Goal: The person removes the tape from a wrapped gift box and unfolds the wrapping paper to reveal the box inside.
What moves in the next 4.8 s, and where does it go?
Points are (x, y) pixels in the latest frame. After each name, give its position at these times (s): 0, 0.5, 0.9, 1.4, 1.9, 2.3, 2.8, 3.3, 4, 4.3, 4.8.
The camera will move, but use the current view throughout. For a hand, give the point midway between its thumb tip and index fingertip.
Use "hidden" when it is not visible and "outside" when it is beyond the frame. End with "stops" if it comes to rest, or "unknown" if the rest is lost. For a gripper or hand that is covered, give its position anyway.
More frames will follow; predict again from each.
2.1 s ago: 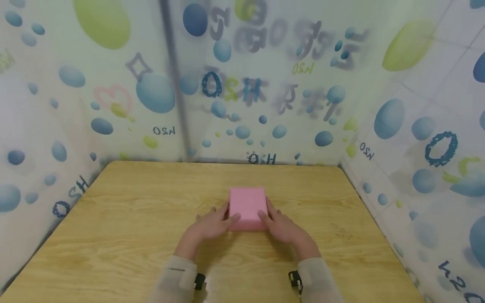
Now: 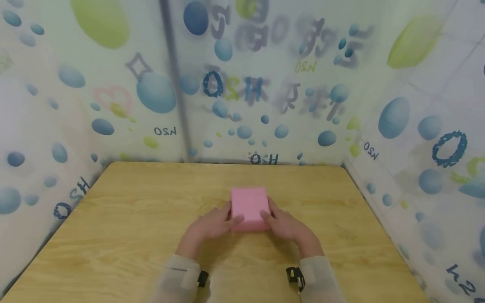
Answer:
pink wrapped gift box: (250, 209) (253, 201) (254, 199) (252, 199) (250, 200) (253, 206) (251, 197) stops
left hand: (234, 207) (234, 199) (235, 189) (233, 191) (232, 193) (228, 188) (227, 185) (239, 193) (231, 187) (228, 185) (231, 189)
right hand: (260, 203) (266, 198) (263, 195) (264, 194) (262, 195) (261, 195) (264, 190) (259, 193) (260, 193) stops

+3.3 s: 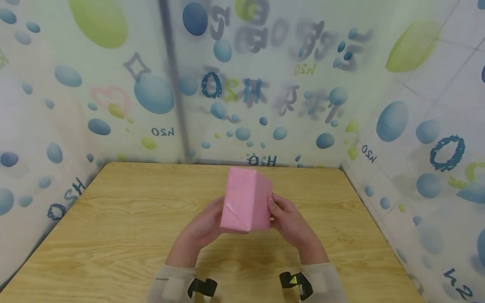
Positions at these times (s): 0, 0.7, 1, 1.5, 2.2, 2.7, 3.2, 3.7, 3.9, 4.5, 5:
pink wrapped gift box: (247, 200) (247, 198) (250, 198) (247, 200) (253, 195) (256, 196) (253, 195) (247, 196) (245, 195) (246, 199) (247, 207)
left hand: (238, 195) (229, 189) (226, 187) (230, 191) (234, 184) (235, 189) (227, 191) (226, 190) (224, 191) (227, 194) (229, 202)

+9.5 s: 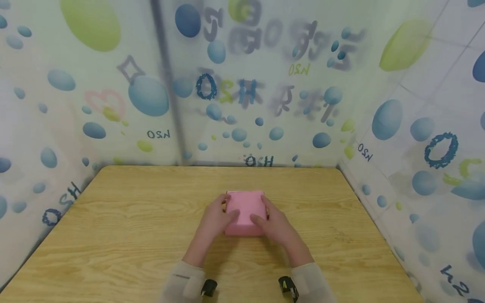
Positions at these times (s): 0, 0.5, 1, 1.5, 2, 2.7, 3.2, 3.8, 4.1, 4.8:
left hand: (230, 203) (233, 206) (233, 204) (233, 204) (234, 207) stops

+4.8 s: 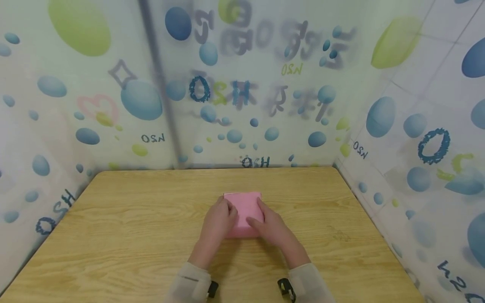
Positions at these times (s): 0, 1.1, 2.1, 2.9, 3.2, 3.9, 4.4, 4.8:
left hand: (228, 211) (230, 211) (229, 210) (226, 208) (225, 206) (221, 207) (219, 208) (216, 208)

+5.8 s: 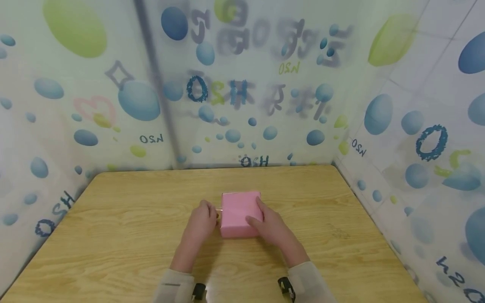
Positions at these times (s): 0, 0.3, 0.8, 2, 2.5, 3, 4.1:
left hand: (207, 208) (203, 209) (199, 211) (184, 223) (199, 207) (223, 201) (221, 211)

